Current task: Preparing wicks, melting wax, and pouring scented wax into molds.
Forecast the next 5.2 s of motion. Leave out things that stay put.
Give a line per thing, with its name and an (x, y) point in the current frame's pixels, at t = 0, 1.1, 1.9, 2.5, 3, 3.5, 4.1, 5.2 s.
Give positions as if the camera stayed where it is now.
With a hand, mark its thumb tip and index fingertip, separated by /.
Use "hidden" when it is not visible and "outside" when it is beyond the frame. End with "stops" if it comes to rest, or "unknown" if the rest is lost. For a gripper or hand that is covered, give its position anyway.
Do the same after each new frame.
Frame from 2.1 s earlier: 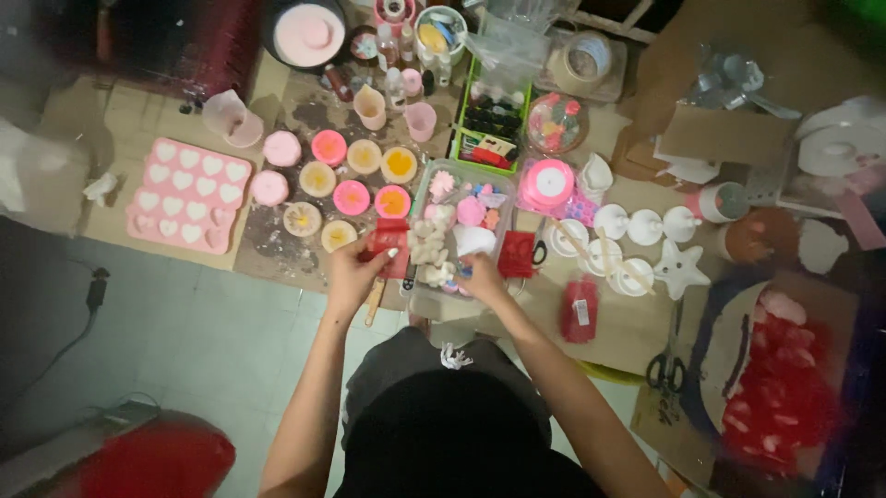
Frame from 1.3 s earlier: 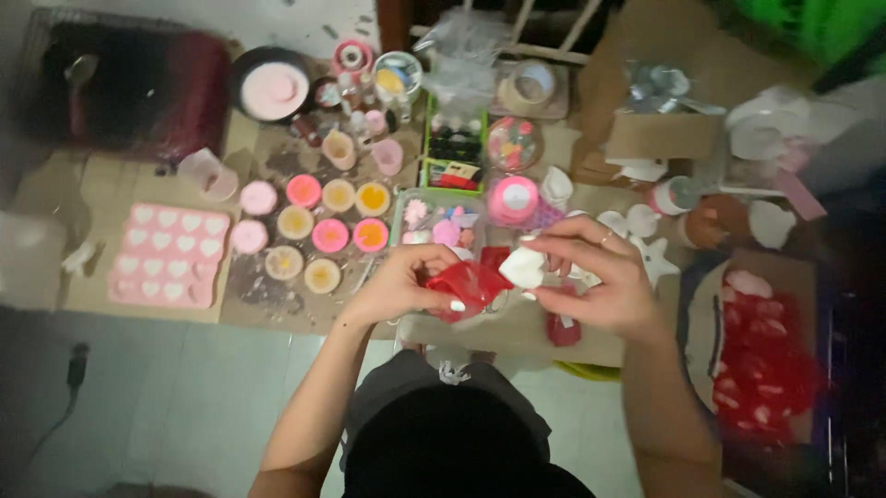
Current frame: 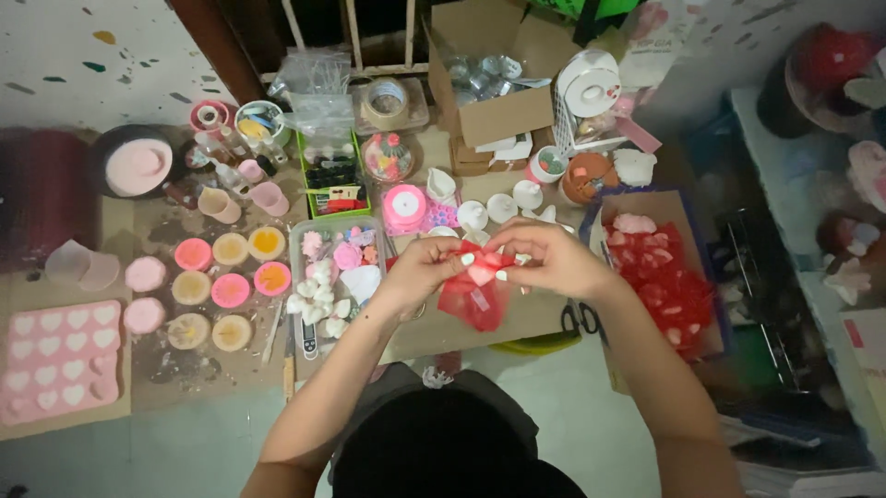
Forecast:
red organza drawstring bag: (475, 289) (495, 254) (483, 283) (491, 276) (485, 285) (487, 292) (482, 288) (471, 295)
white wax heart: (480, 271) (499, 271) hidden hidden (477, 300) (484, 306) (475, 296) (463, 303)
left hand: (470, 264)/(481, 258) (451, 224)/(474, 226) (462, 210)/(484, 204) (500, 242)/(528, 214) (492, 287)/(499, 272) (488, 279)/(495, 246) (478, 259)/(481, 256) (477, 262)/(482, 258)
right hand: (504, 276)/(487, 252) (546, 234)/(540, 228) (503, 302)/(495, 290) (503, 259)/(503, 249) (517, 254)/(512, 245) (509, 265)/(513, 251) (499, 270)/(496, 245) (499, 277)/(486, 268)

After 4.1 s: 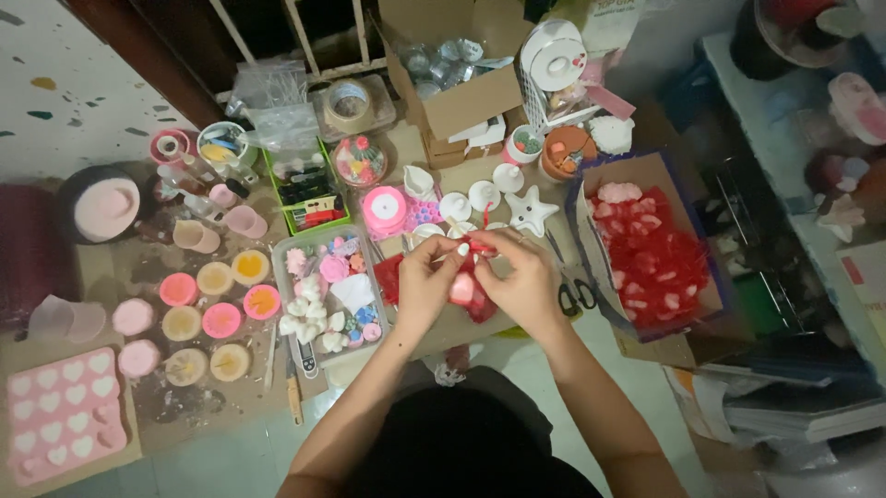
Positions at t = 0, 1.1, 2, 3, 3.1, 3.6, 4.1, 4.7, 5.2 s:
red organza drawstring bag: (467, 279) (458, 287) (452, 277) (552, 274) (620, 262) hidden hidden hidden hidden
white wax heart: (461, 288) (451, 296) (447, 289) (546, 274) hidden hidden hidden hidden hidden
red organza drawstring bag: hidden hidden hidden hidden hidden (410, 287) (413, 283) (363, 331) (298, 358)
left hand: (461, 250)/(463, 247) (460, 253)/(464, 248) (434, 231)/(441, 233) (473, 250)/(469, 238) (433, 262)/(433, 242) (260, 358)/(263, 362) (268, 376)/(269, 375) (357, 340)/(349, 323) (293, 361)/(292, 364)
right hand: (481, 260)/(475, 235) (483, 266)/(469, 258) (491, 280)/(498, 274) (547, 281)/(554, 268) (602, 267)/(633, 262) (444, 306)/(439, 295) (428, 298)/(430, 293) (378, 326)/(364, 320) (338, 291)/(341, 276)

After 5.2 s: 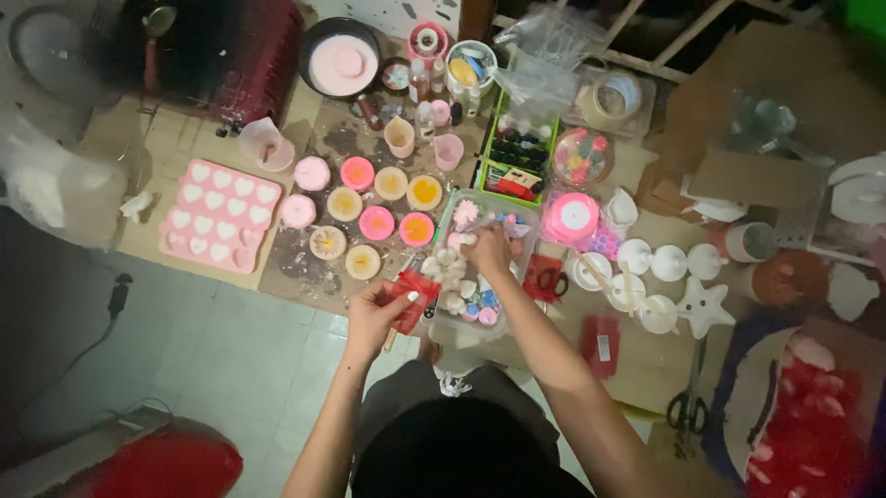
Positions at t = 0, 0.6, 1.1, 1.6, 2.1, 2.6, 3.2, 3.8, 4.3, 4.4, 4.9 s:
red organza drawstring bag: (414, 297) (460, 293) (572, 366) (641, 393) (675, 389) (668, 387) (668, 368) (570, 324) (625, 415) (629, 414) (658, 433)
white wax heart: hidden (537, 271) (629, 367) (681, 379) (673, 373) (646, 389) (649, 363) (685, 354) (691, 394) (700, 390) (724, 394)
left hand: (407, 296)/(404, 297) (452, 287)/(449, 283) (560, 362)/(552, 353) (632, 379)/(628, 365) (653, 347)/(664, 341) (657, 351)/(664, 344) (654, 371)/(708, 317) (588, 322)/(586, 320) (667, 371)/(678, 367) (673, 375)/(678, 370) (693, 382)/(697, 381)
right hand: (461, 247)/(470, 233) (528, 293)/(555, 259) (645, 380)/(664, 371) (679, 399)/(701, 391) (720, 394)/(726, 387) (712, 380)/(703, 370) (681, 346)/(662, 332) (725, 327)/(680, 330) (732, 386)/(675, 335) (778, 402)/(714, 330) (720, 420)/(757, 413)

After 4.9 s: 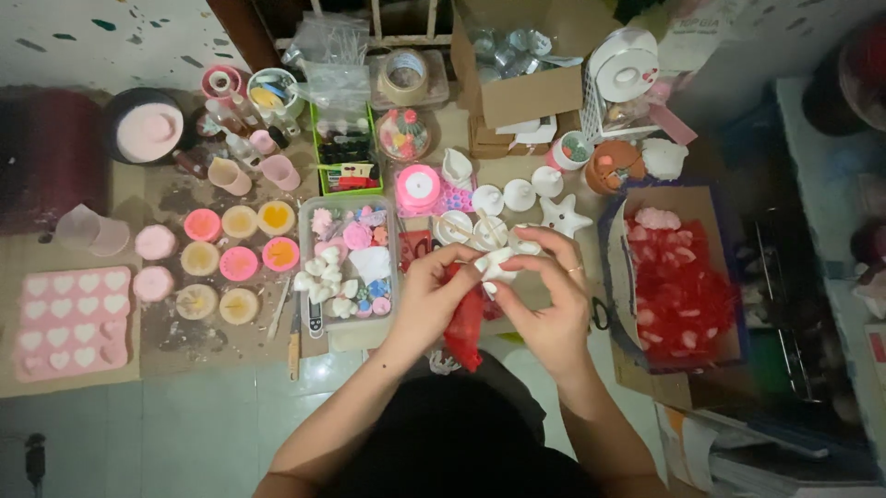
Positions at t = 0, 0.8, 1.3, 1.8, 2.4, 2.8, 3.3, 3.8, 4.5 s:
red organza drawstring bag: (464, 321) (468, 339) (464, 341) (455, 337) (458, 344) (461, 342) (454, 356) (454, 347) (478, 351)
white wax heart: (497, 266) (498, 279) (491, 296) (491, 299) (491, 309) (486, 306) (488, 309) (483, 301) (489, 283)
left hand: (480, 268)/(488, 267) (484, 291)/(496, 264) (487, 300)/(491, 285) (487, 288)/(495, 287) (487, 299)/(493, 292) (486, 292)/(493, 282) (489, 320)/(490, 302) (487, 301)/(496, 293) (487, 287)/(490, 266)
right hand: (495, 286)/(508, 266) (509, 277)/(512, 272) (504, 284)/(506, 276) (516, 318)/(511, 297) (507, 312)/(505, 304) (501, 301)/(498, 292) (498, 299)/(499, 291) (514, 296)/(505, 280) (507, 296)/(510, 288)

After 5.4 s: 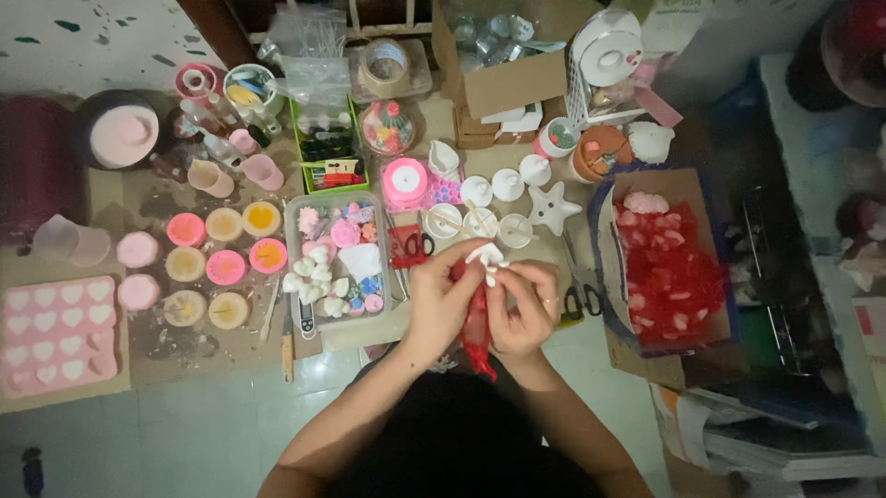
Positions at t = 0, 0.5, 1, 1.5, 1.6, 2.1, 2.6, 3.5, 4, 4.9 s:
red organza drawstring bag: (476, 332) (466, 262) (462, 256) (457, 247) (470, 210) (460, 211) (462, 213) (483, 225) (489, 224) (442, 223)
white wax heart: (486, 257) (484, 186) (488, 196) (520, 197) (533, 203) (532, 218) (491, 216) (463, 256) (489, 247) (441, 228)
left hand: (479, 263)/(485, 242) (477, 192)/(490, 178) (474, 198)/(491, 187) (458, 219)/(463, 193) (446, 207)/(442, 177) (432, 203)/(438, 199) (480, 238)/(459, 206) (468, 227)/(478, 213) (467, 228)/(464, 206) (396, 206)/(419, 186)
right hand: (494, 277)/(495, 268) (497, 223)/(490, 204) (502, 231)/(491, 209) (541, 207)/(529, 190) (546, 216)/(538, 196) (550, 236)/(542, 215) (514, 231)/(522, 215) (535, 216)/(535, 195) (528, 204)/(522, 196) (528, 206)/(523, 200)

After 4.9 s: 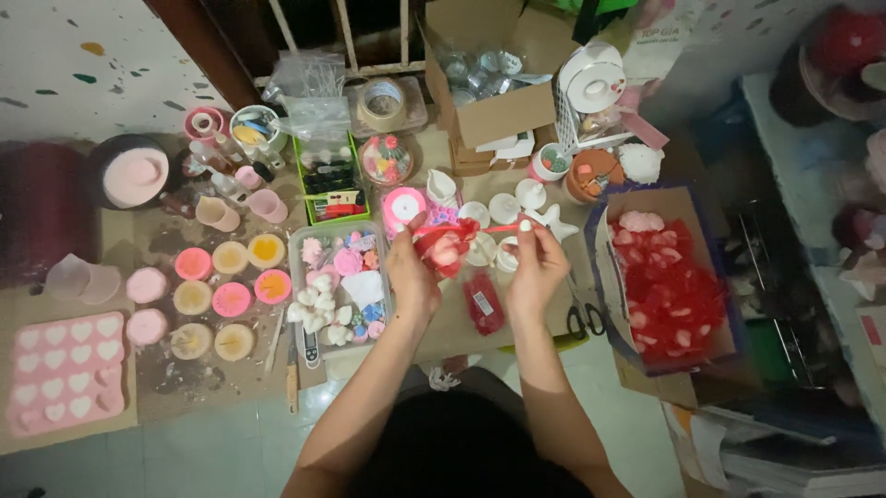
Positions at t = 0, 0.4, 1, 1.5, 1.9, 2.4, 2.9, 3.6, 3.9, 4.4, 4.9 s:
red organza drawstring bag: (446, 245) (463, 249) (455, 263) (462, 252) (462, 252) (464, 247) (459, 245) (453, 248) (457, 247) (440, 253) (453, 267)
white wax heart: (444, 250) (448, 253) (454, 258) (459, 262) (459, 260) (459, 257) (455, 254) (445, 256) (448, 254) hidden hidden
left hand: (402, 229)/(423, 211) (452, 242)/(459, 222) (454, 253)/(454, 234) (445, 238)/(458, 224) (451, 239)/(461, 234) (450, 235)/(458, 232) (444, 231)/(453, 229) (427, 226)/(437, 229) (428, 223)/(436, 225) (410, 220)/(421, 226) (422, 218)/(426, 227)
right hand: (528, 228)/(523, 222) (481, 237)/(495, 219) (460, 250)/(454, 236) (469, 254)/(463, 242) (478, 249)/(473, 237) (474, 255)/(472, 227) (472, 246)/(478, 223) (482, 272)/(483, 263) (476, 272)/(486, 251) (477, 288)/(477, 282) (493, 311)/(491, 310)

